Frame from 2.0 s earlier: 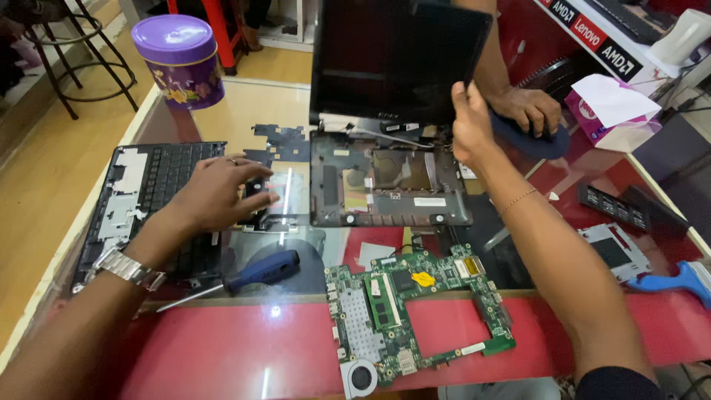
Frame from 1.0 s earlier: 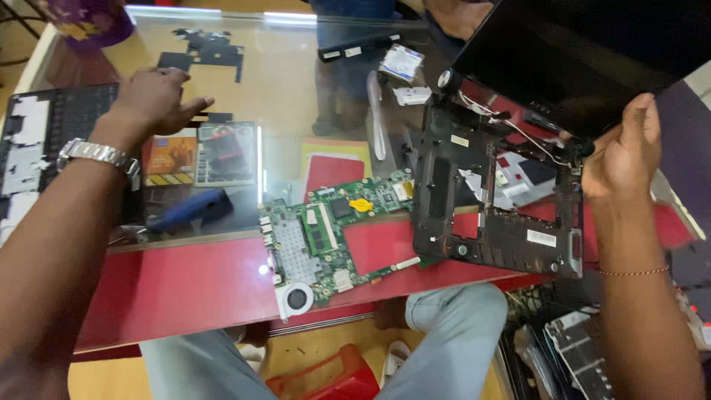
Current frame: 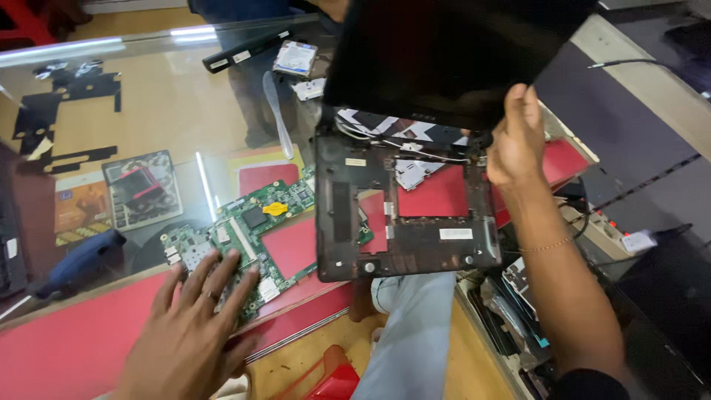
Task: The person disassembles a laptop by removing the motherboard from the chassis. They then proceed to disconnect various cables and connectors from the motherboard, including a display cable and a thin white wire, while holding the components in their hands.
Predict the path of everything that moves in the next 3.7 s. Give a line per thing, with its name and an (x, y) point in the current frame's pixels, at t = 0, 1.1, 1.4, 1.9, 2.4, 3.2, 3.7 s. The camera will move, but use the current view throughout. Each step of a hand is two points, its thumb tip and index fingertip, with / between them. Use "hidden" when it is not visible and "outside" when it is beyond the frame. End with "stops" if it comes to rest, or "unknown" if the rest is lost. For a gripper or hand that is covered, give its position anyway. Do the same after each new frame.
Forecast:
black laptop chassis with screen: (428, 120) (415, 87) (377, 108) (230, 145) (231, 150) (224, 153) (226, 157)
green laptop motherboard: (261, 242) (228, 309) (207, 291) (175, 263) (140, 232) (263, 271) (266, 286)
thin white wire: (405, 148) (412, 76) (341, 119) (243, 180) (238, 181) stops
left hand: (265, 346)/(256, 274) outside/(124, 399) unknown
right hand: (519, 93)/(513, 77) (522, 18)/outside (468, 52)/(459, 50) (293, 93)/(289, 81) (289, 108)/(285, 90) (289, 112)/(284, 99) (294, 112)/(291, 99)

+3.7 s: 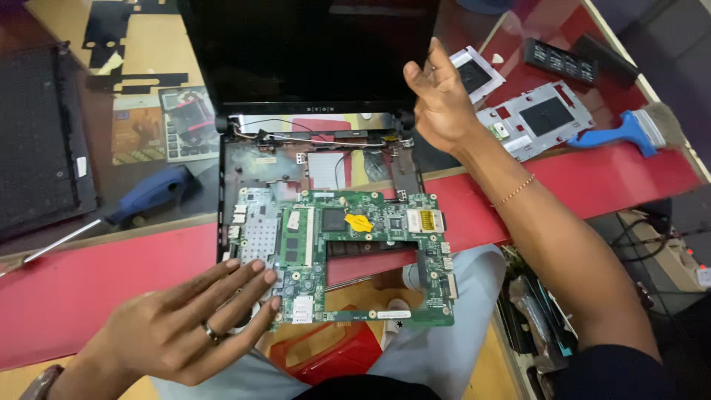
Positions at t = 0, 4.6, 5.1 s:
black laptop chassis with screen: (318, 111) (360, 139) (364, 140)
thin white wire: (322, 142) (334, 185) (334, 188)
right hand: (408, 69)/(407, 51) (450, 145)/(458, 101) (452, 146)/(457, 103)

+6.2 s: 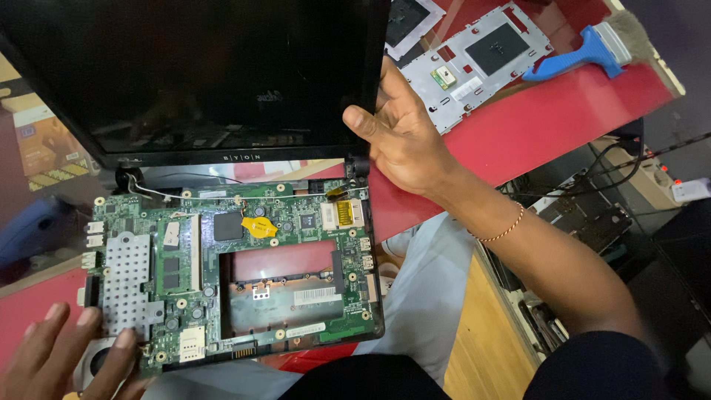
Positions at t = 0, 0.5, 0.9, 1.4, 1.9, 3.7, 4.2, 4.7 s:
black laptop chassis with screen: (231, 133) (232, 144) (242, 141) (233, 135) (232, 140) hidden (246, 123) (235, 121)
green laptop motherboard: (222, 278) (231, 283) (224, 276) (224, 276) (224, 276) (240, 258) (237, 261) (233, 259)
left hand: (148, 392)/(134, 340) (149, 399)/(133, 334) (48, 122)/outside (54, 45)/(85, 45) (46, 51)/(72, 33) unknown
right hand: (347, 116)/(347, 58) (346, 123)/(347, 64) (356, 124)/(357, 69) (374, 123)/(386, 91) (342, 188)/(344, 181) (342, 336)/(353, 296) (347, 333)/(353, 298) (353, 331)/(360, 295)

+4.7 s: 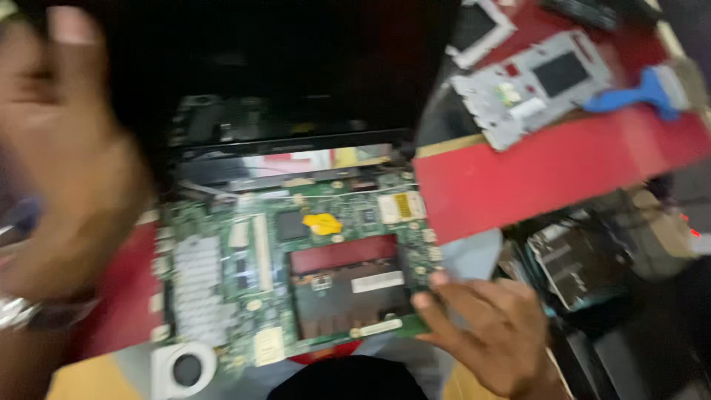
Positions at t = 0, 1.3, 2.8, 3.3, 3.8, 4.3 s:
black laptop chassis with screen: (283, 128) (274, 119) (280, 119) (287, 138) (294, 139) (285, 133)
green laptop motherboard: (289, 272) (312, 274) (306, 277) stops
left hand: (69, 24)/(71, 64) (89, 28)/(96, 100) (87, 33)/(88, 99) (90, 34)/(88, 99) (96, 39)/(133, 39) (99, 28)/(87, 94)
right hand: (416, 341)/(422, 304) (436, 337)/(442, 303) (428, 334)/(435, 311) (427, 339)/(435, 311) (400, 353)/(418, 308) (329, 359)/(339, 327)

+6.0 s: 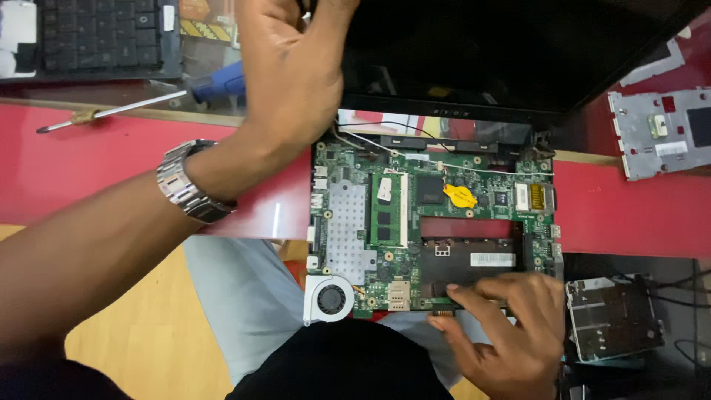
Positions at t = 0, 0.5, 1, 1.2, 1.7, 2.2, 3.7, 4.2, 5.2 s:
black laptop chassis with screen: hidden (442, 102) (436, 134) (452, 115) (473, 115) (460, 117) (475, 127) (456, 113) (475, 107)
green laptop motherboard: (428, 236) (439, 213) (435, 277) (442, 309) (438, 313) (427, 297) (493, 300) (500, 370) (428, 257)
right hand: (433, 315)/(450, 297) (470, 292)/(488, 265) (471, 354)/(479, 318) (488, 372)/(492, 349) outside/(498, 361) (488, 396)/(510, 375) outside outside/(584, 369) (539, 217)/(554, 207)

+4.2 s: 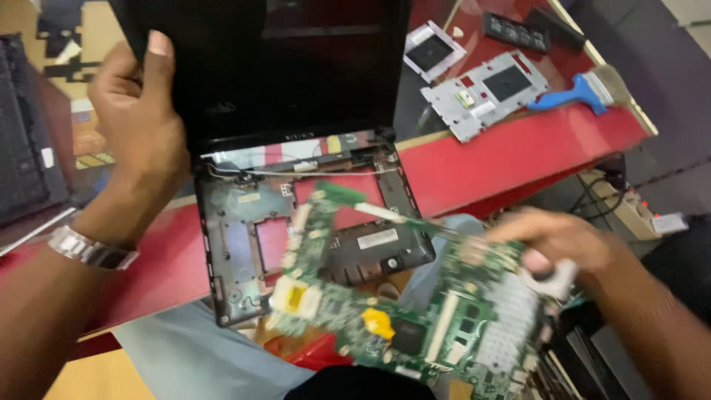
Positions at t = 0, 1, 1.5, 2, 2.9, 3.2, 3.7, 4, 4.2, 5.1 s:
black laptop chassis with screen: (291, 128) (281, 116) (290, 112) (287, 110) (280, 110) (279, 111) (285, 112) (287, 115) (290, 111) (281, 101)
green laptop motherboard: (411, 298) (332, 242) (324, 233) (321, 231) (312, 235) (312, 235) (312, 235) (312, 235) (312, 235) (328, 237)
thin white wire: (306, 174) (306, 174) (306, 174) (306, 174) (283, 165) (281, 143) (283, 146) (300, 150) stops
left hand: (158, 42)/(159, 89) (163, 43)/(170, 84) (168, 39)/(175, 84) (166, 41)/(178, 81) (160, 42)/(169, 85) (160, 42)/(167, 87) (165, 41)/(161, 96) (167, 42)/(178, 80) (166, 41)/(171, 88) (165, 49)/(169, 92)
right hand: (527, 267)/(470, 269) (391, 177)/(399, 166) (375, 181)/(384, 140) (368, 181)/(382, 142) (323, 165)/(328, 168) (324, 139)/(325, 139) (320, 140)/(312, 117) (413, 181)/(415, 157) (414, 283)/(420, 221) (421, 280)/(425, 231)

